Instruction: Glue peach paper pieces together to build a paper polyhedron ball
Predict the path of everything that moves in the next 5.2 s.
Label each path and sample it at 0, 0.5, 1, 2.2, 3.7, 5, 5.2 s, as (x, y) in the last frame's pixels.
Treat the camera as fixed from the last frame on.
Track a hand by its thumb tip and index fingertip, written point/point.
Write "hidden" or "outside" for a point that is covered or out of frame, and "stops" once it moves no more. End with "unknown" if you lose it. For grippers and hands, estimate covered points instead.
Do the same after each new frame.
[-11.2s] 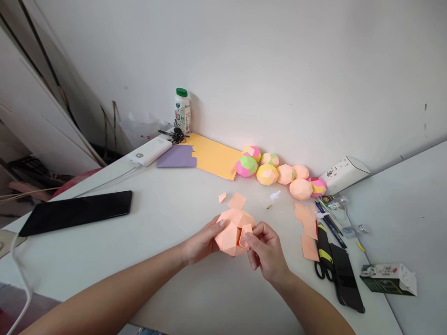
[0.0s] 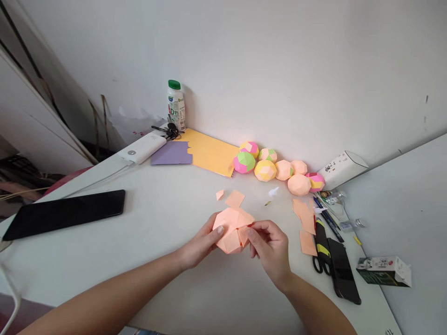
folded peach paper piece: (244, 236) (245, 233) (242, 227) hidden hidden hidden hidden
left hand: (226, 225)/(238, 215) (236, 234)/(234, 214) (231, 223)/(229, 214) (236, 250)/(233, 211) (235, 250)/(233, 212) (236, 255)/(233, 214) (237, 253)/(234, 216)
right hand: (248, 229)/(251, 235) (249, 221)/(246, 229) (246, 224)/(247, 222) (241, 226)/(244, 227) (238, 238)/(244, 245) (234, 233)/(236, 247) (233, 234)/(240, 247)

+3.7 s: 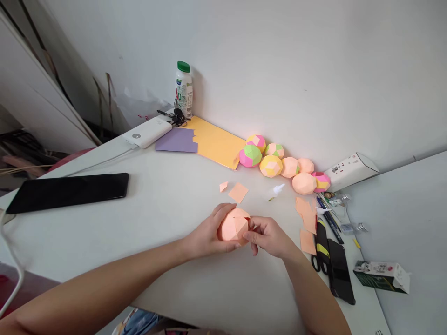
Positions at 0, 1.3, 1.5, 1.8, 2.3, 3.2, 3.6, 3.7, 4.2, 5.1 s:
left hand: (237, 243)/(237, 205) (238, 248)/(238, 208) (240, 247)/(239, 209) (241, 246)/(241, 211) (240, 249)/(248, 218) (239, 254)/(254, 227) (239, 258)/(253, 225) (239, 257)/(253, 226) (240, 258)/(248, 220) (238, 248)/(240, 225)

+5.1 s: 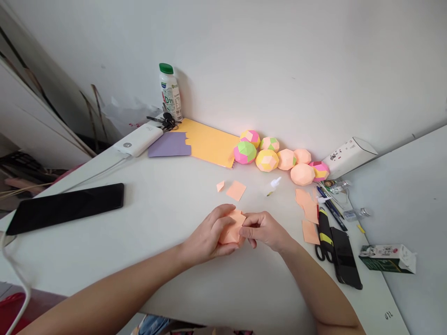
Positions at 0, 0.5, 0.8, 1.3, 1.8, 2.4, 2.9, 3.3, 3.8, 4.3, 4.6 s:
left hand: (237, 246)/(238, 223) (239, 245)/(238, 220) (239, 241)/(238, 210) (238, 239)/(239, 213) (238, 238)/(238, 214) (238, 242)/(239, 212) (236, 235)/(235, 207) (232, 219)/(230, 206) (227, 223)/(240, 221) (228, 225)/(242, 222) (229, 227)/(244, 226)
right hand: (237, 230)/(244, 241) (237, 233)/(243, 241) (236, 232)/(245, 241) (235, 230)/(246, 240) (234, 232)/(248, 241) (236, 228)/(246, 243) (245, 232)/(242, 221) (238, 244)/(244, 202) (231, 251)/(238, 202) (233, 243)/(236, 202) (233, 242)/(235, 203)

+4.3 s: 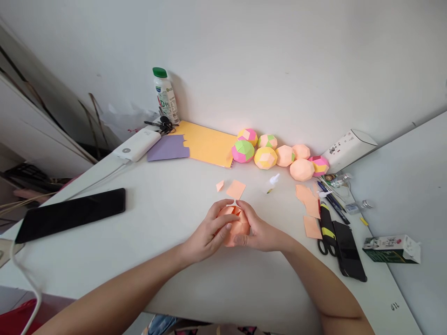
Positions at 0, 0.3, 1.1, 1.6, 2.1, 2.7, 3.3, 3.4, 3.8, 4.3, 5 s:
left hand: (228, 223)/(242, 220) (229, 226)/(243, 223) (233, 229)/(243, 221) (232, 229)/(243, 228) (232, 229)/(243, 228) (232, 229)/(245, 228) (232, 231)/(246, 224) (233, 231)/(244, 217) (234, 231)/(243, 208) (234, 230)/(245, 208) (238, 240)/(238, 203)
right hand: (233, 241)/(236, 201) (234, 240)/(234, 201) (234, 241)/(232, 202) (235, 238)/(231, 203) (237, 233)/(232, 202) (240, 228)/(232, 203) (239, 227)/(233, 202) (239, 227)/(235, 201) (239, 227)/(233, 201) (239, 227)/(231, 202) (244, 210)/(235, 201)

